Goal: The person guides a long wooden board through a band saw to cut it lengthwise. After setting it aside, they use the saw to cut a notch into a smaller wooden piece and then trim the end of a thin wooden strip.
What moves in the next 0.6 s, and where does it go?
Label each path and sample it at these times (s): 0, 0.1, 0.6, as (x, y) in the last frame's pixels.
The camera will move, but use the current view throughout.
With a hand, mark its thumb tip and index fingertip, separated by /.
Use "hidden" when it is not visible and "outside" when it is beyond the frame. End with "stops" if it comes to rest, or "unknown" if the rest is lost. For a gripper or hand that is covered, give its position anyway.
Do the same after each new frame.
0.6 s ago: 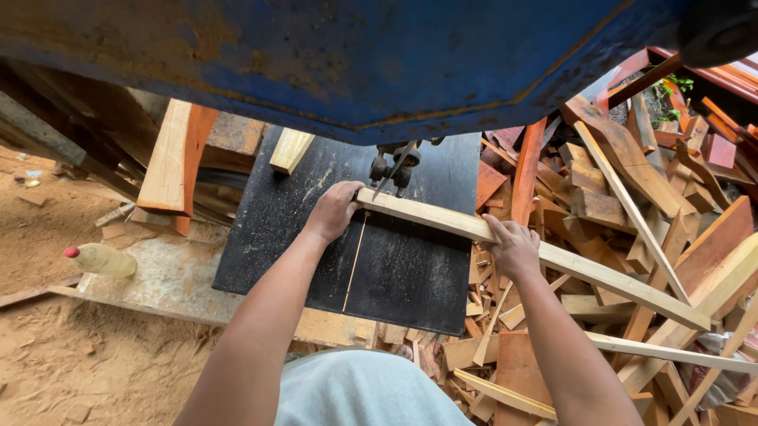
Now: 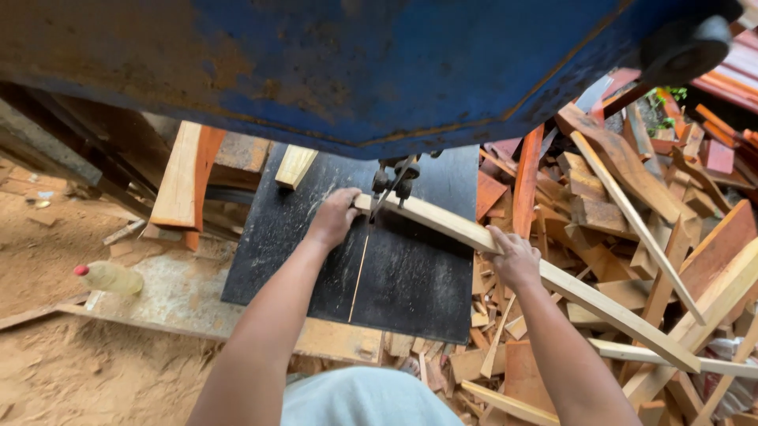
long pale wooden strip: (544, 271) (553, 295) (469, 407)
small pale wooden offcut block: (362, 202) (344, 204) (422, 348)
left hand: (355, 212)/(356, 193) (345, 221)/(343, 203) (389, 387)/(406, 333)
right hand: (491, 258)/(488, 230) (491, 270)/(498, 242) outside/(488, 408)

